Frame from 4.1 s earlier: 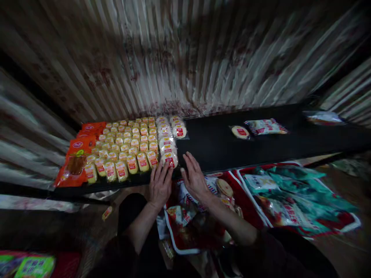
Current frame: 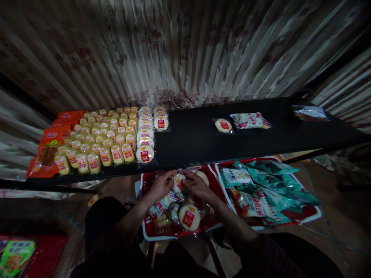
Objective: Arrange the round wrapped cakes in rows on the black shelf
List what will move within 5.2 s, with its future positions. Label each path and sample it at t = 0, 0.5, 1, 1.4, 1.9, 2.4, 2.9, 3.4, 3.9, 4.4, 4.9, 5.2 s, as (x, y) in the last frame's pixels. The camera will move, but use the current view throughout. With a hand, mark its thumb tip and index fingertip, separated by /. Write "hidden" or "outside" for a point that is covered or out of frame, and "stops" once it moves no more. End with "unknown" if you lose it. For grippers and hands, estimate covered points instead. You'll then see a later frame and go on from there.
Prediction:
round wrapped cake with red label: (179, 183) (189, 187) (190, 186) (192, 174) (190, 152) (189, 153) (190, 147) (187, 148) (191, 147) (194, 145) (186, 145) (185, 145)
left hand: (172, 181)/(178, 173) (178, 184)/(182, 172) (181, 184)/(177, 182) (182, 178)/(177, 177) (185, 161)/(178, 164) (179, 153)/(177, 152) (184, 151)/(180, 143) (178, 147)/(173, 141) (179, 148)/(174, 144) (194, 153)/(190, 143) (183, 149)/(183, 143) (182, 149)/(182, 143)
right hand: (182, 181)/(180, 172) (193, 185)/(190, 177) (191, 181)/(187, 173) (195, 168)/(190, 160) (195, 156)/(194, 148) (198, 152)/(196, 145) (196, 152)/(200, 147) (194, 152)/(196, 152) (196, 151)/(197, 147) (194, 158)/(195, 145) (196, 158)/(192, 145) (197, 155)/(192, 145)

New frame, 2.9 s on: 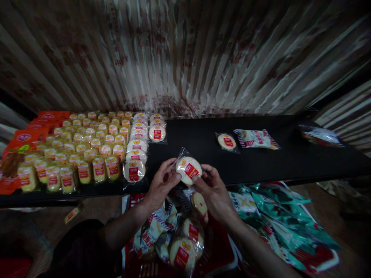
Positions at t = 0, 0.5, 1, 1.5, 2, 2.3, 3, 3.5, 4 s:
round wrapped cake with red label: (188, 170) (184, 171) (191, 170) (195, 170) (184, 168) (184, 167) (191, 168) (186, 164) (167, 138)
left hand: (180, 174)/(177, 161) (173, 167)/(169, 158) (174, 168)/(169, 162) (194, 182)/(189, 164) (180, 171)/(180, 163) (179, 171)/(179, 162) (187, 175)/(185, 163) (178, 171)/(181, 161) (164, 152)/(166, 137)
right hand: (195, 176)/(200, 167) (193, 178)/(195, 174) (196, 176)/(196, 168) (193, 184)/(194, 167) (195, 185)/(192, 168) (196, 181)/(191, 166) (192, 189)/(190, 164) (196, 171)/(189, 159) (173, 142)/(172, 134)

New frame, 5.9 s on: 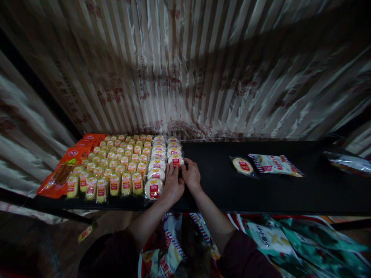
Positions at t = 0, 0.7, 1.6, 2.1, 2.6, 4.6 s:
round wrapped cake with red label: outside outside outside (189, 266) (194, 251) (188, 258)
left hand: (179, 181)/(178, 166) (184, 264)/(190, 236) outside/(192, 274) (184, 260)/(182, 255) (185, 245)/(183, 231) (176, 236)/(186, 233)
right hand: (184, 165)/(184, 160) (192, 234)/(185, 222) (208, 269)/(208, 265) (200, 257)/(201, 255) (204, 248)/(202, 242) (204, 267)/(198, 247)

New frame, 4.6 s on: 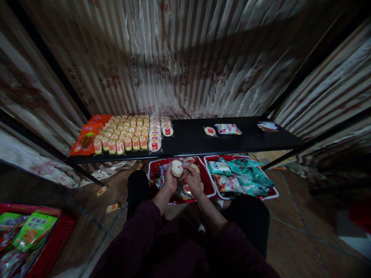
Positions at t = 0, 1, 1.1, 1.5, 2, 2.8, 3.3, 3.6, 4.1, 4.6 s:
round wrapped cake with red label: (177, 168) (181, 160) (181, 160) (182, 158) (176, 152) (172, 139) (172, 136) (171, 135) stops
right hand: (185, 170)/(182, 166) (178, 163)/(179, 159) (180, 162)/(179, 160) (184, 158)/(181, 158) (181, 152)/(181, 151) (177, 143)/(176, 139) (177, 140)/(176, 136) (176, 139)/(175, 135) stops

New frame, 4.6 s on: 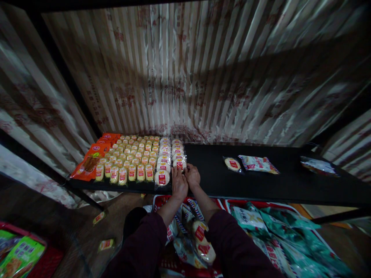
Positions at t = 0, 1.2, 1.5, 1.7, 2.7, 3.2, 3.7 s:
round wrapped cake with red label: (201, 232) (201, 232) (201, 232) (201, 232) (197, 227) (194, 222) (195, 216)
left hand: (182, 176)/(180, 168) (188, 190)/(190, 178) (193, 217)/(198, 202) (193, 234)/(195, 223) (195, 243)/(194, 223) (193, 231)/(194, 221) (190, 214)/(189, 210)
right hand: (187, 169)/(186, 166) (192, 175)/(190, 170) (201, 196)/(196, 189) (205, 215)/(201, 207) (207, 233)/(202, 224) (207, 227)/(206, 221) (203, 218)/(201, 216)

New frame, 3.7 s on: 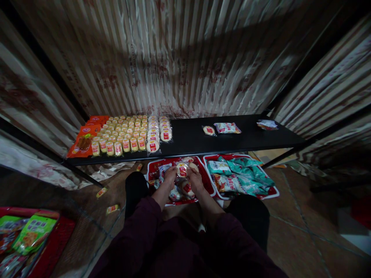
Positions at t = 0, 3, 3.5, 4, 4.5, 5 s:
round wrapped cake with red label: (182, 171) (182, 170) (183, 169) (180, 162) (176, 154) (173, 149)
left hand: (178, 168)/(177, 167) (183, 175)/(178, 168) (181, 173)/(178, 167) (175, 163)/(175, 158) (170, 157)/(169, 149) (169, 154)/(167, 145)
right hand: (187, 168)/(186, 168) (186, 169)/(182, 171) (188, 169)/(187, 168) (185, 162)/(183, 162) (181, 153)/(180, 151) (177, 148)/(177, 148)

